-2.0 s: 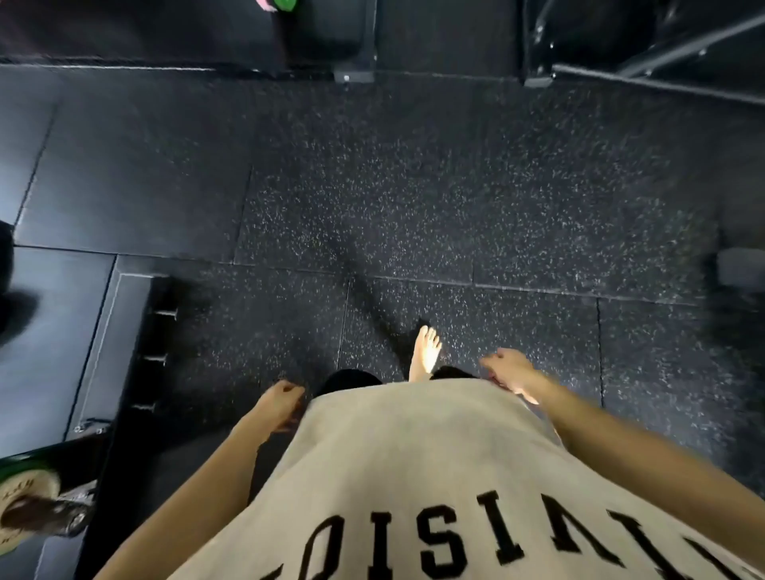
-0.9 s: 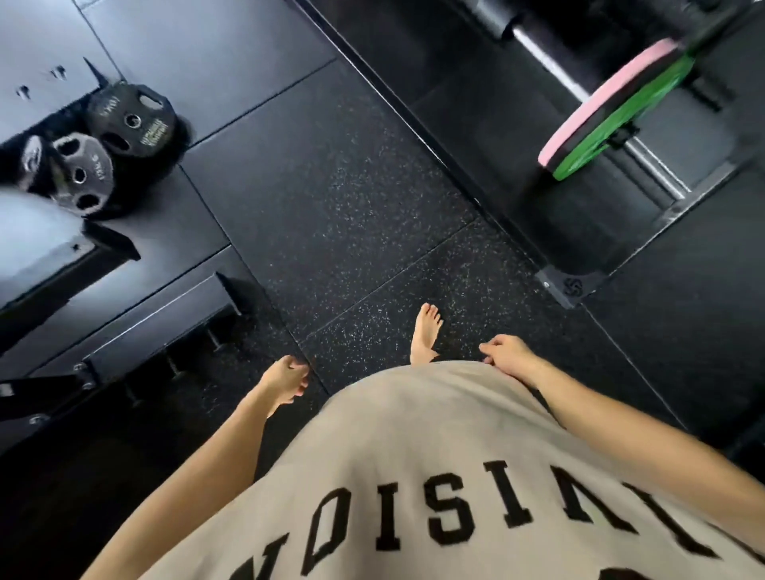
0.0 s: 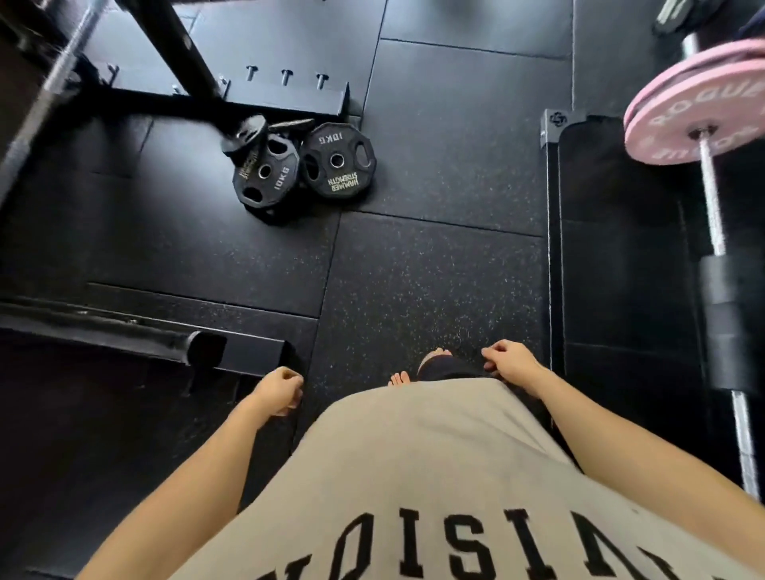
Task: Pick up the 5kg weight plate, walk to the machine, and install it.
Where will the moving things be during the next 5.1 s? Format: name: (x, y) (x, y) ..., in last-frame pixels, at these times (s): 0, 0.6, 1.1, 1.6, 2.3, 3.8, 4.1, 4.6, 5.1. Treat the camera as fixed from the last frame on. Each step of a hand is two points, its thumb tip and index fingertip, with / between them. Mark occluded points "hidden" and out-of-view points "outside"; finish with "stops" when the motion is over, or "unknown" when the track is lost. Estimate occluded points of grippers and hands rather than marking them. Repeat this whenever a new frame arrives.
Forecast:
black 5kg weight plate: (245, 135) (245, 135) (245, 135) (245, 135) (244, 136) outside outside outside (324, 229)
right hand: (480, 344)/(482, 352) (403, 142)/(407, 148) (296, 41)/(302, 50) (253, 81)/(255, 85) (250, 119)/(264, 130) outside outside outside (133, 130)/(204, 179)

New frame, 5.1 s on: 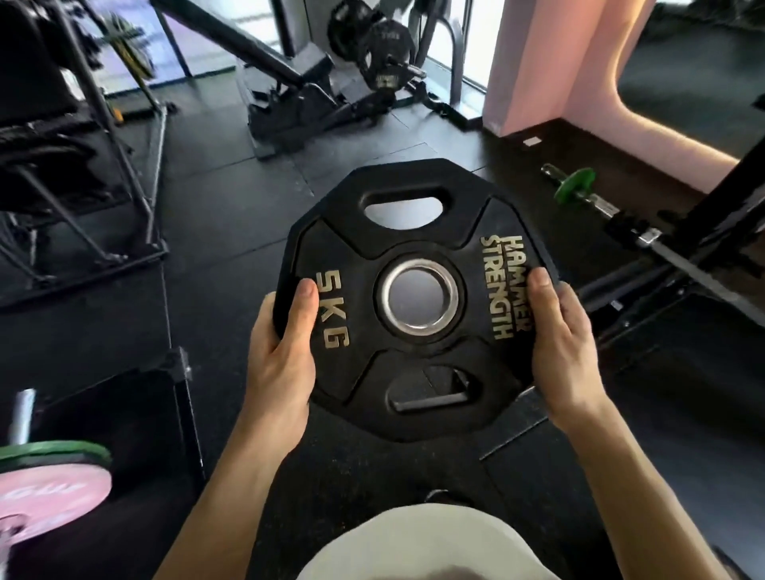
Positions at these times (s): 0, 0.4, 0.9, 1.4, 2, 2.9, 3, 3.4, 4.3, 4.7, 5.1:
black 5kg weight plate: (418, 297) (352, 151) (370, 60) outside outside outside outside outside outside outside outside
left hand: (312, 279)/(331, 284) (283, 140)/(295, 152) (326, 46)/(333, 55) outside/(388, 2) outside outside outside outside outside outside outside
right hand: (539, 265)/(521, 306) (432, 138)/(422, 155) (422, 40)/(419, 64) outside/(442, 7) outside outside outside outside outside outside outside

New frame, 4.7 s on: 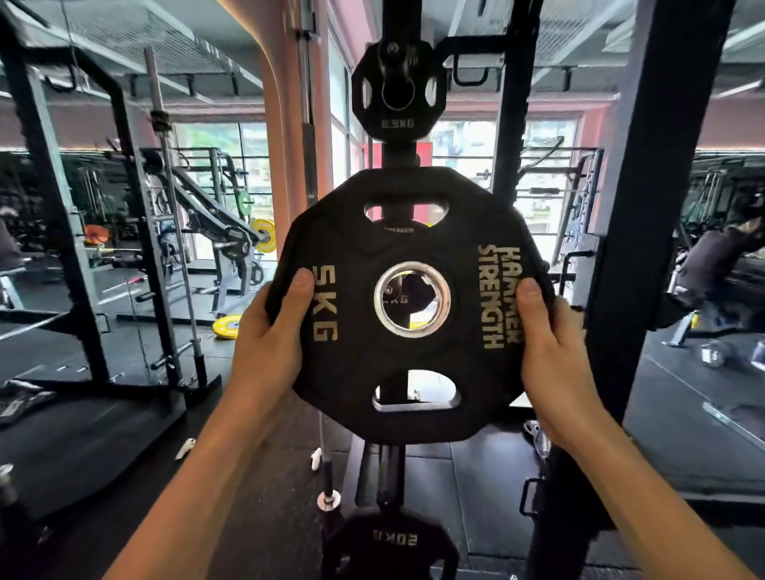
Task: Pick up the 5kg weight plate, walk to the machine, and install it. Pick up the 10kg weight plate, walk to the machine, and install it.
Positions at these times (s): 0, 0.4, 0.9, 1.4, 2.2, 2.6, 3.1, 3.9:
black 5kg weight plate: (411, 300) (389, 276) (384, 281) (385, 271) (389, 263) (388, 262) (389, 269) hidden
left hand: (315, 268)/(326, 281) (322, 261)/(332, 266) (339, 270)/(344, 278) (350, 259)/(349, 262) (357, 254)/(356, 254) (360, 262)/(349, 252) (353, 365)/(355, 359) outside
right hand: (525, 280)/(509, 293) (473, 265)/(466, 273) (445, 273)/(442, 281) (441, 260)/(433, 272) (433, 249)/(432, 265) (440, 267)/(442, 262) (455, 369)/(444, 368) outside

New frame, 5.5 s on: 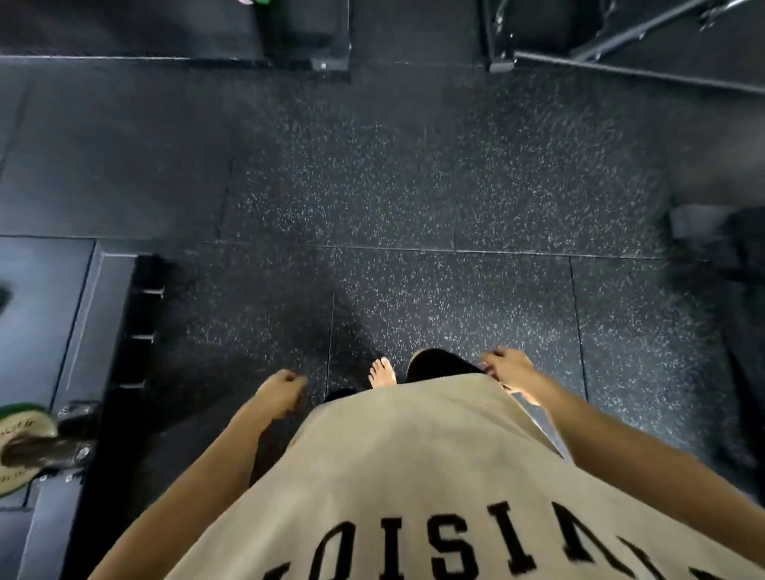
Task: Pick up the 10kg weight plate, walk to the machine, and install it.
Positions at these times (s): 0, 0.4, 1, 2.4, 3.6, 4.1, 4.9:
left hand: (305, 376)/(303, 387) (275, 252)/(276, 259) unknown
right hand: (481, 357)/(481, 369) (414, 214)/(422, 226) (265, 58)/(271, 63) outside outside outside outside

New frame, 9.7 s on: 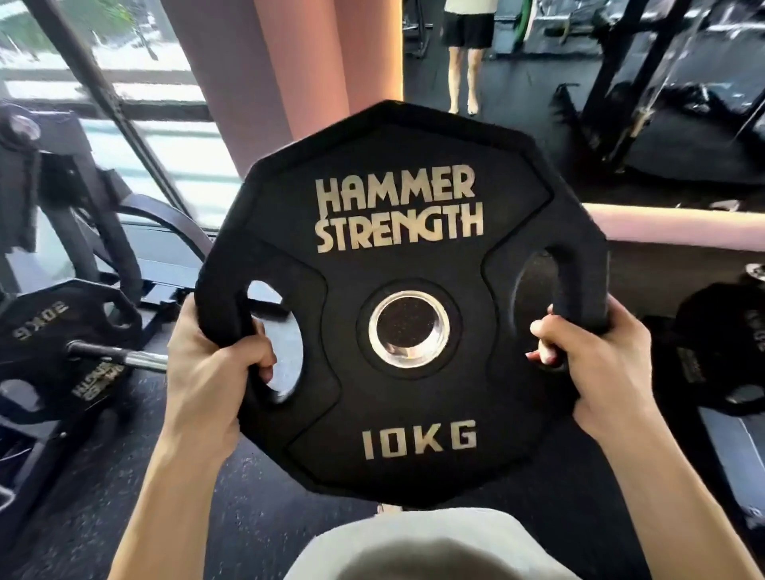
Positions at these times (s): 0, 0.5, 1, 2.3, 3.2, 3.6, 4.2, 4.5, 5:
black 10kg weight plate: (409, 323) (459, 139) (541, 86) (708, 159) outside outside outside outside outside
left hand: (273, 345)/(256, 301) (377, 145)/(374, 113) (478, 83)/(481, 59) (664, 139)/(681, 121) (734, 186)/(758, 170) outside outside outside outside
right hand: (535, 319)/(553, 311) (534, 161)/(545, 150) (608, 114)/(612, 94) (745, 202)/(739, 199) outside outside outside outside outside

